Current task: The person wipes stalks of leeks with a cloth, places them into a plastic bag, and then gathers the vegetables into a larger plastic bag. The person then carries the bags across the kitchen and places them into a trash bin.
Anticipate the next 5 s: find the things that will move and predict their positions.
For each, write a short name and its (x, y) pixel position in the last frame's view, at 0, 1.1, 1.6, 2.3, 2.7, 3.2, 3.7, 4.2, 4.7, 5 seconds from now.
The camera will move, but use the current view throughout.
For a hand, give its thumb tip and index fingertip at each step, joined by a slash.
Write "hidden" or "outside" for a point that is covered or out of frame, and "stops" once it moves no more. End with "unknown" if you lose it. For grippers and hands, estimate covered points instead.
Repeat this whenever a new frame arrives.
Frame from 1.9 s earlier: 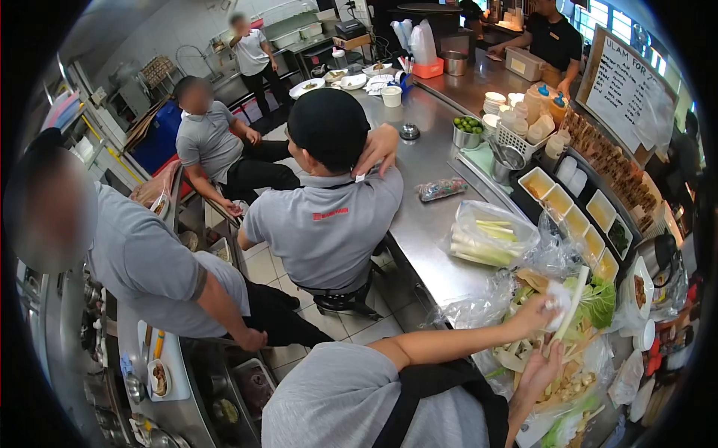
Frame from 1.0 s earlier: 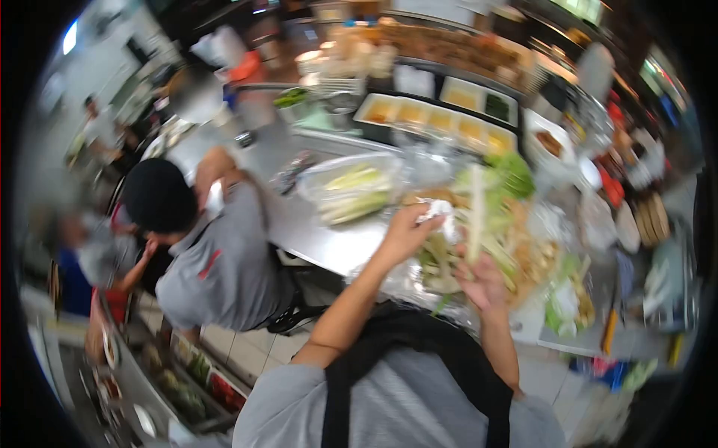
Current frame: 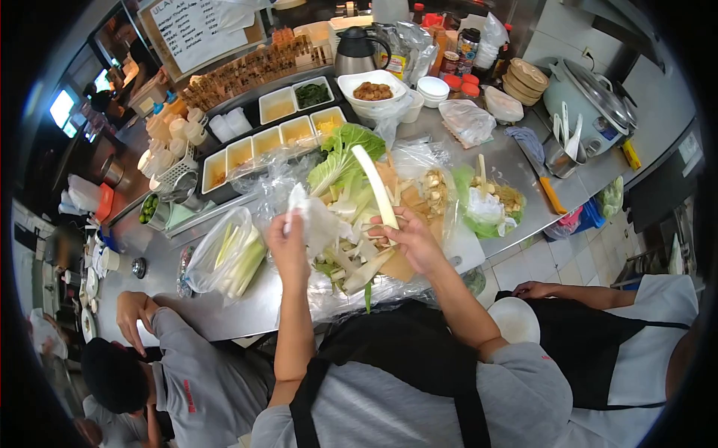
trimmed leek stalk: (377, 188) (344, 197) hidden hidden hidden hidden hidden hidden hidden hidden
crumpled white paper towel: (312, 218) (345, 219) (189, 294) (170, 308) (242, 257) (313, 232) (277, 250) (277, 271) (277, 275) (286, 267)
green plastic bag with scraps: (489, 203) (489, 203) (489, 203) (489, 203) (489, 203) (489, 203) (489, 203) (489, 203) (476, 201) (474, 205)
left hand: (301, 217)/(303, 216) (340, 229)/(342, 219) (195, 284)/(197, 286) (170, 296)/(173, 294) (239, 258)/(244, 245) (297, 234)/(304, 220) (267, 254)/(272, 239) (268, 265)/(262, 252) (245, 261)/(270, 259) (257, 247)/(281, 250)
right hand: (385, 232)/(378, 215) (371, 229)/(361, 212) (234, 236)/(222, 234) (224, 250)/(202, 232) (279, 258)/(274, 250) (366, 221)/(363, 193) (470, 150)/(475, 130) (401, 185)/(398, 172) (493, 213)/(510, 212) (512, 205)/(527, 208)

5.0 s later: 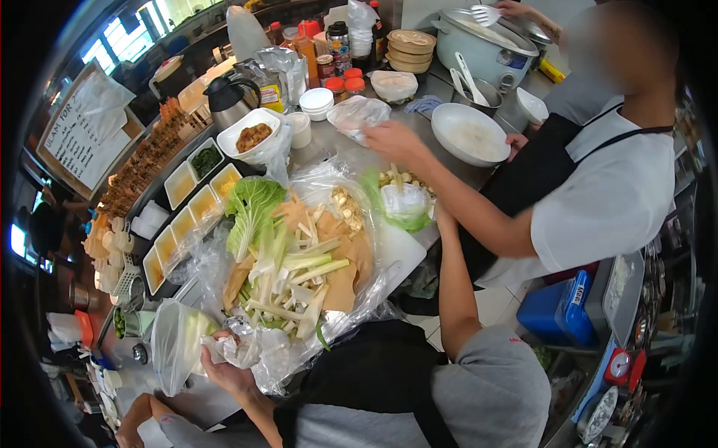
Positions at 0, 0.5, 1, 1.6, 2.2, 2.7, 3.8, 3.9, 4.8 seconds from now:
crumpled white paper towel: (232, 348) hidden hidden hidden (312, 231) (421, 157) (383, 205) (387, 211) (376, 184)
green plastic bag with scraps: (402, 199) (404, 203) (410, 202) (337, 193) (282, 243) stops
left hand: (202, 341)/(221, 335) (386, 199)/(377, 179) (398, 203)/(397, 199) (354, 233)/(353, 215) (294, 275)/(289, 254) (280, 313)/(277, 302) (415, 274)/(424, 256) (415, 277)/(424, 260) (410, 290)/(422, 272)
right hand: (436, 187)/(455, 182) (436, 186)/(444, 178) (421, 208)/(423, 194) (363, 219)/(359, 194) (331, 235)/(327, 224) (429, 163)/(428, 156) (398, 210)/(386, 211) (403, 217)/(391, 218) (384, 188)/(380, 186)

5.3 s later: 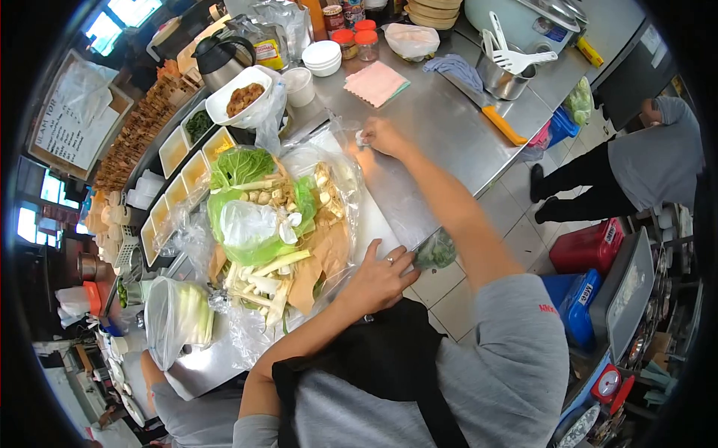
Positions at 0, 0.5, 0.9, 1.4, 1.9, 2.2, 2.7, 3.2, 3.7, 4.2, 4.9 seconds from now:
crumpled white paper towel: (361, 138) (430, 226) (407, 192) (382, 156) (447, 109) (400, 134) (451, 91) (428, 122) (397, 165) (226, 264) (226, 264)
clear plastic wrap with vegetable trimmings: (280, 241) (280, 241) (280, 241) (280, 241) (280, 241) (280, 241) (280, 241) (280, 241) (280, 241) (280, 241) (259, 248)
left hand: (400, 291)/(415, 272) (398, 285)/(412, 272) (390, 292)/(400, 279) (285, 316)/(286, 306) (238, 333)/(239, 328) (248, 331)/(250, 326) (260, 334)/(260, 327) (244, 352)/(243, 344) (260, 346)/(260, 336) (233, 344)/(211, 344) (277, 295)/(269, 260)
right hand: (367, 140)/(366, 136) (438, 216)/(434, 217) (431, 215)/(430, 213) (389, 157)/(387, 155) (454, 111)/(454, 109) (416, 141)/(413, 138) (461, 107)/(459, 96) (511, 146)/(508, 140) (418, 169)/(405, 163) (315, 231)/(310, 213) (247, 223)/(246, 220)

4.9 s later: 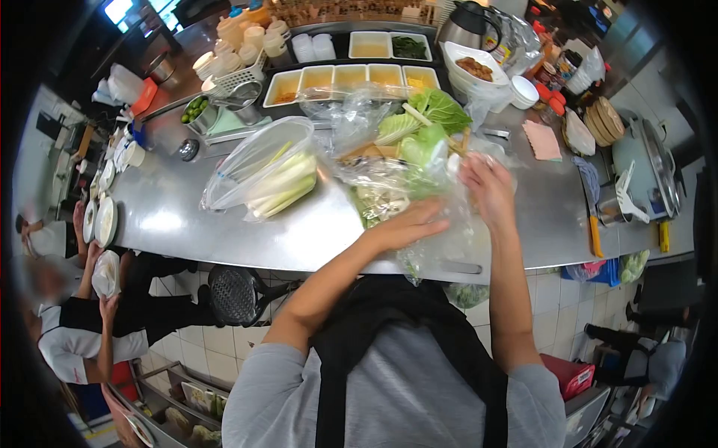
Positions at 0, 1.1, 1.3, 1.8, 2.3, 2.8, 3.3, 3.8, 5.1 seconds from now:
clear plastic wrap with vegetable trimmings: (406, 179) (410, 182) (415, 182) (408, 176) (399, 184) (407, 197) (387, 196) (370, 241) (260, 423)
left hand: (444, 229)/(444, 198) (379, 274)/(391, 232) (406, 241)/(418, 208) (413, 205)/(399, 204) (376, 132)/(366, 117) (420, 248)/(423, 227) (402, 224)/(406, 204) (402, 276)/(403, 218) (259, 420)/(252, 415)
right hand: (478, 161)/(471, 157) (433, 204)/(429, 202) (475, 201)/(470, 193) (457, 192)/(461, 180) (411, 236)/(413, 213) (456, 254)/(458, 228) (436, 232)/(428, 196) (422, 269)/(415, 255) (363, 248)/(386, 225)

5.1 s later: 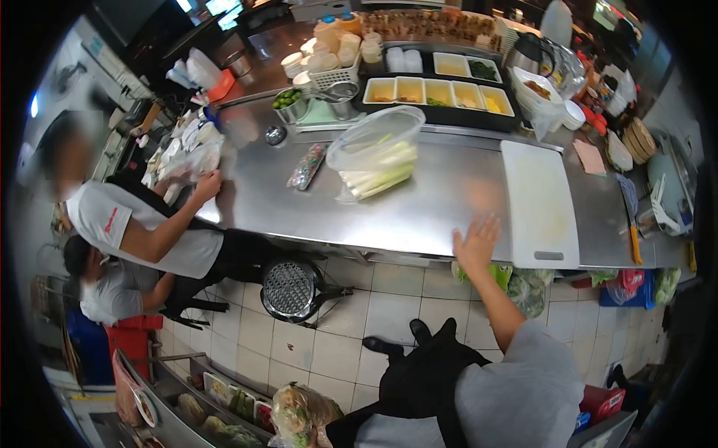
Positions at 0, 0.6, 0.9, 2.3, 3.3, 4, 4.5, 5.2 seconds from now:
clear plastic wrap with vegetable trimmings: (303, 416) (269, 422) (240, 410) (119, 353) (73, 359) (102, 410) (120, 393) (120, 391)
large pink bag of stalks: (126, 392) (126, 392) (126, 392) (126, 392) (126, 392) (120, 386) (117, 375) (117, 374)
left hand: (309, 409)/(298, 404) (264, 420)/(255, 414) (243, 421)/(233, 415) (117, 354)/(118, 354) (71, 364)/(72, 364) (97, 410)/(102, 415) (115, 394)/(121, 395) (117, 392)/(121, 393)
right hand: (451, 232)/(473, 212) (337, 241)/(344, 228) (290, 336)/(285, 324) (115, 333)/(115, 331) (112, 357)/(115, 354) (114, 375)/(119, 377) (112, 369)/(116, 367) (113, 368)/(117, 365)

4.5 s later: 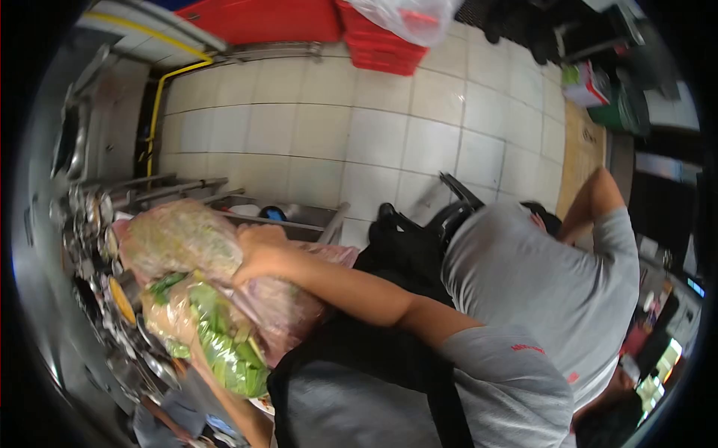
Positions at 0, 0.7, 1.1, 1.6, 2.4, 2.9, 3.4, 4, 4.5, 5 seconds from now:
clear plastic wrap with vegetable trimmings: (208, 330) (209, 323) (224, 299) outside (157, 83) outside (604, 28) (642, 102) (644, 88) (634, 67)
large pink bag of stalks: (230, 263) (230, 259) (243, 208) hidden hidden hidden hidden hidden hidden hidden
left hand: (199, 349)/(204, 334) (194, 324)/(200, 309) (197, 314)/(206, 293) (80, 59)/(116, 30) (145, 95)/(141, 98) outside (609, 32)/(614, 35) (590, 23)/(590, 23) (556, 33)/(549, 30) (583, 42)/(578, 39)
right hand: (241, 283)/(248, 244) (254, 289)/(263, 250) (285, 261)/(269, 222) outside unknown

